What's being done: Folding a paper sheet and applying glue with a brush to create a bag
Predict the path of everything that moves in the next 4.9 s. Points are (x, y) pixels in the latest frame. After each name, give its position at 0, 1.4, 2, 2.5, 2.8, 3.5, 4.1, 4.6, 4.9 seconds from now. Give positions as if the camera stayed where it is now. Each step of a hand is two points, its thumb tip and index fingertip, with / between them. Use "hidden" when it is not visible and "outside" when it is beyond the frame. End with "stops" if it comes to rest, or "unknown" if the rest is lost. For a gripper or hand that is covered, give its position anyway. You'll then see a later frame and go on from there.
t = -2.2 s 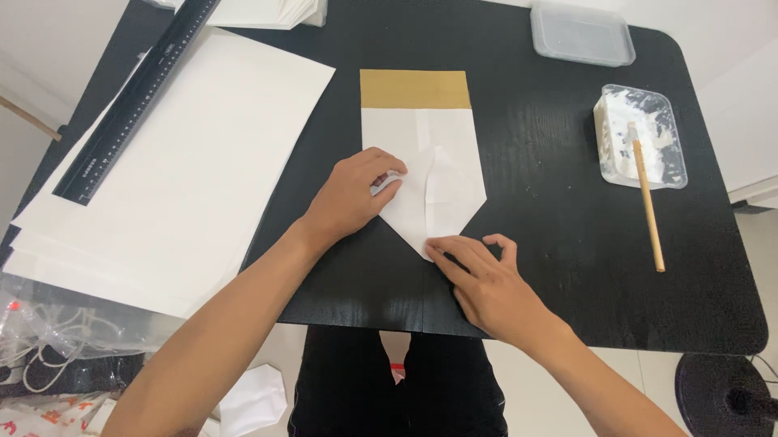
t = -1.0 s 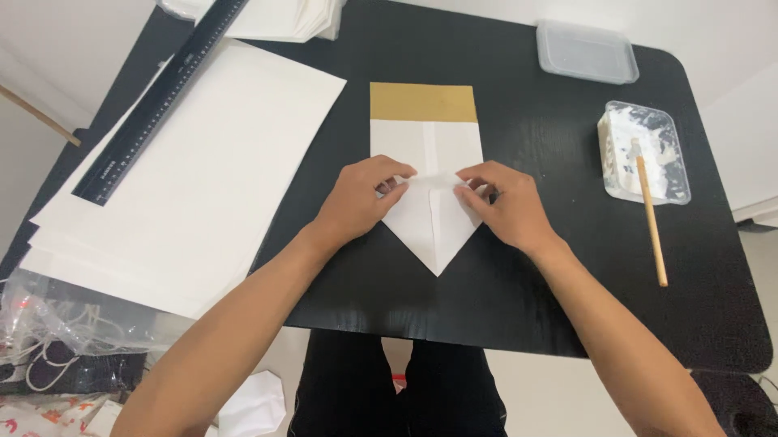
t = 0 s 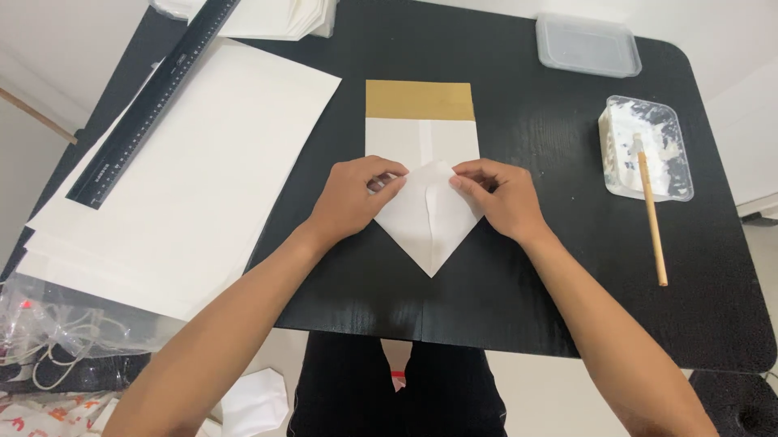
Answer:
left hand: (401, 180)/(408, 172) (413, 161)/(420, 166) (428, 177)/(418, 165) (413, 173)/(415, 167) (398, 184)/(408, 174) (403, 203)/(414, 207) (414, 215)/(409, 224) (397, 202)/(417, 180) (393, 193)/(398, 180)
right hand: (454, 179)/(452, 171) (465, 170)/(450, 171) (459, 174)/(447, 171) (460, 183)/(450, 176) (461, 190)/(455, 180) (456, 212)/(441, 212) (450, 229)/(439, 228) (687, 243)/(699, 200) (644, 210)/(649, 196)

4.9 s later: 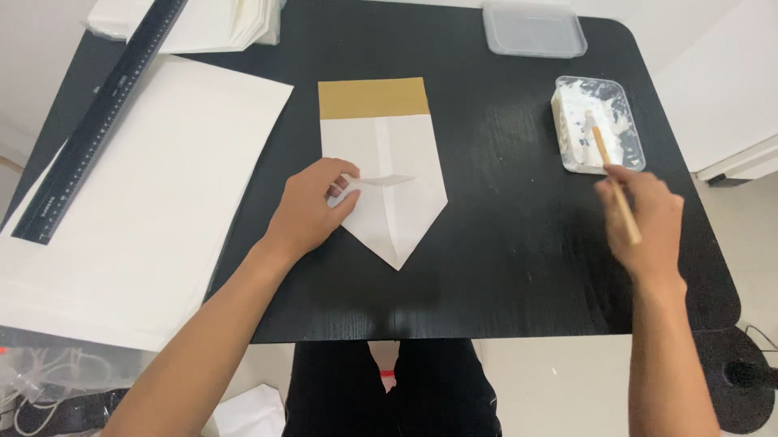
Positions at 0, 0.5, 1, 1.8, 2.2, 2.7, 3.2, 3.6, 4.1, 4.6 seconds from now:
wooden-handled glue brush: (613, 180) (702, 143) (696, 142) (692, 133) (695, 130) (686, 113) (618, 153) (502, 251) (462, 257) (451, 262)
right hand: (600, 184)/(605, 170) (689, 137)/(689, 140) (666, 137)/(671, 135) (693, 126)/(672, 146) (679, 125)/(674, 132) (742, 115)/(726, 119) (671, 151)/(646, 172) (501, 247)/(511, 241) (464, 247)/(472, 242) (452, 251)/(458, 247)

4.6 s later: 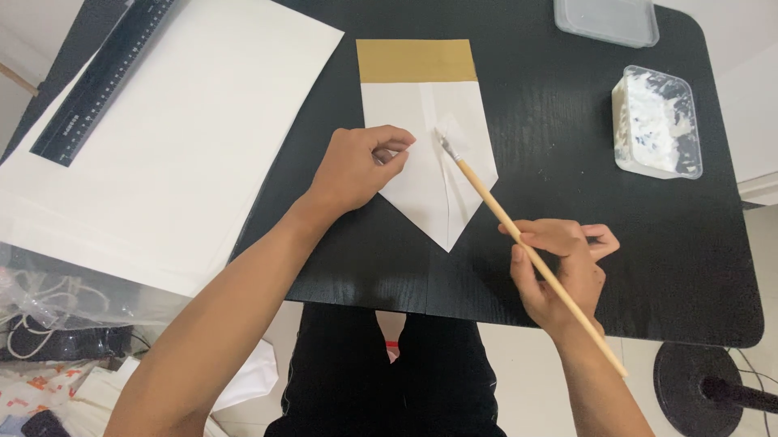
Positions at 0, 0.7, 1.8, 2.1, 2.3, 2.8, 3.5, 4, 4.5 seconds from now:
wooden-handled glue brush: (526, 246) (518, 251) (517, 256) (534, 246) (543, 246) (519, 259) (525, 254) (508, 260) (510, 260)
right hand: (512, 235)/(522, 232) (502, 242)/(505, 233) (497, 238)/(502, 235) (529, 228)/(517, 222) (524, 235)/(528, 225) (499, 237)/(501, 236) (508, 238)/(514, 230) (488, 248)/(494, 236) (494, 247)/(497, 241)

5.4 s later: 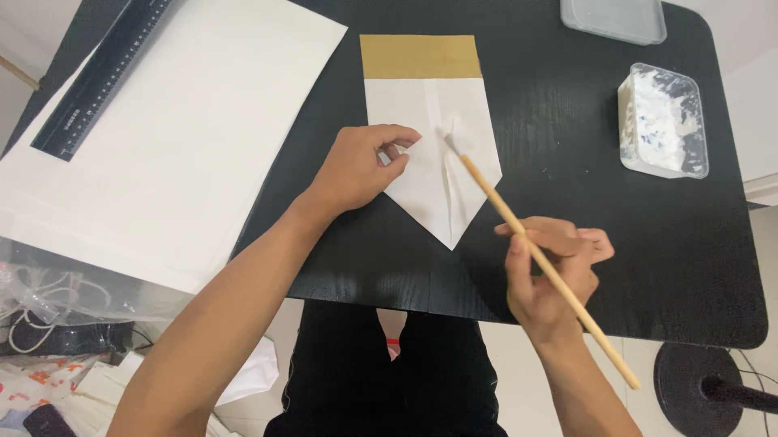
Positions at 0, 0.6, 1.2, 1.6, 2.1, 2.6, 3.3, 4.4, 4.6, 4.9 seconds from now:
wooden-handled glue brush: (535, 252) (503, 265) (526, 257) (725, 211) (759, 149) (748, 149) (639, 229) (596, 198) (635, 183) (631, 146)
left hand: (401, 158)/(418, 138) (400, 158)/(417, 137) (400, 159)/(419, 137) (399, 157)/(415, 139) (401, 158)/(415, 144) (401, 160)/(415, 146) (401, 157)/(414, 145) (398, 159)/(415, 139) (390, 161)/(411, 133) (382, 154)/(405, 128)
right hand: (515, 227)/(521, 230) (482, 239)/(490, 237) (506, 232)/(507, 237) (714, 188)/(716, 185) outside/(774, 145) (757, 152)/(749, 145) (648, 230)/(650, 230) (616, 202)/(603, 200) (652, 183)/(642, 180) (631, 145)/(625, 140)

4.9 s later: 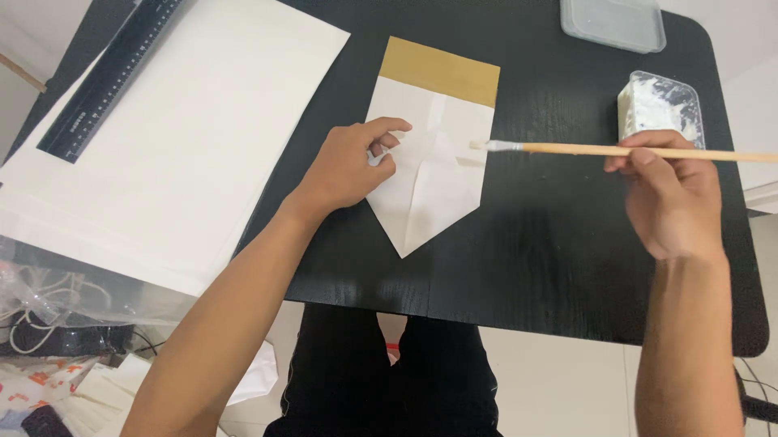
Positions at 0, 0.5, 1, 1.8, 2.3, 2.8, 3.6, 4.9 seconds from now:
wooden-handled glue brush: (632, 152) (616, 125) (610, 120) (617, 111) (622, 84) (610, 90) (607, 94) (606, 104)
left hand: (385, 158)/(408, 132) (386, 161)/(412, 136) (386, 158)/(412, 137) (412, 164)/(420, 133) (436, 154)/(446, 142) (433, 144)/(443, 131) stops
right hand: (632, 151)/(626, 145) (601, 128)/(587, 124) (597, 123)/(582, 120) (608, 114)/(593, 112) (613, 87)/(601, 89) (598, 93)/(586, 93) (600, 93)/(586, 95) (600, 103)/(590, 102)

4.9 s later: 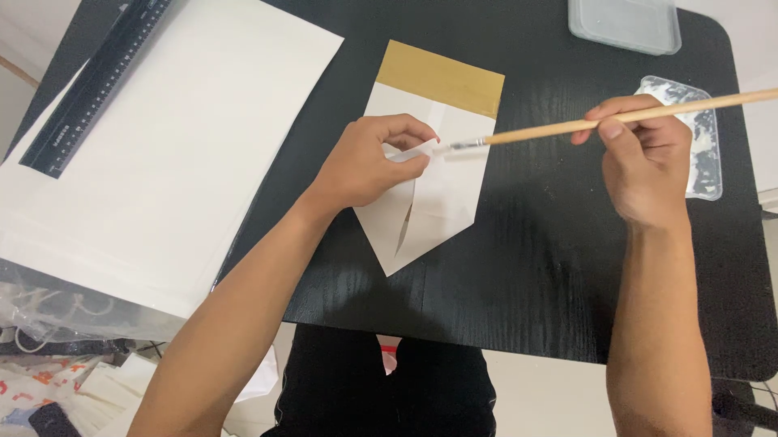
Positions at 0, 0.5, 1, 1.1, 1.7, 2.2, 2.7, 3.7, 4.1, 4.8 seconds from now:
wooden-handled glue brush: (611, 120) (610, 120) (611, 126) (611, 123) (609, 123) (617, 123) (613, 131) (615, 144) (640, 134) (685, 215)
left hand: (422, 159)/(436, 147) (424, 157)/(437, 145) (425, 156)/(436, 146) (425, 156)/(436, 145) (424, 157)/(438, 144) (425, 155)/(436, 143) (422, 155)/(435, 140) (421, 154)/(436, 139) (391, 154)/(416, 132) (384, 179)/(397, 167)
right hand: (605, 119)/(594, 117) (603, 117)/(593, 118) (594, 123)/(584, 128) (604, 120)/(592, 119) (602, 122)/(590, 119) (621, 120)/(615, 120) (612, 129)/(603, 123) (592, 141)/(586, 142) (664, 135)/(662, 128) (687, 229)/(673, 194)

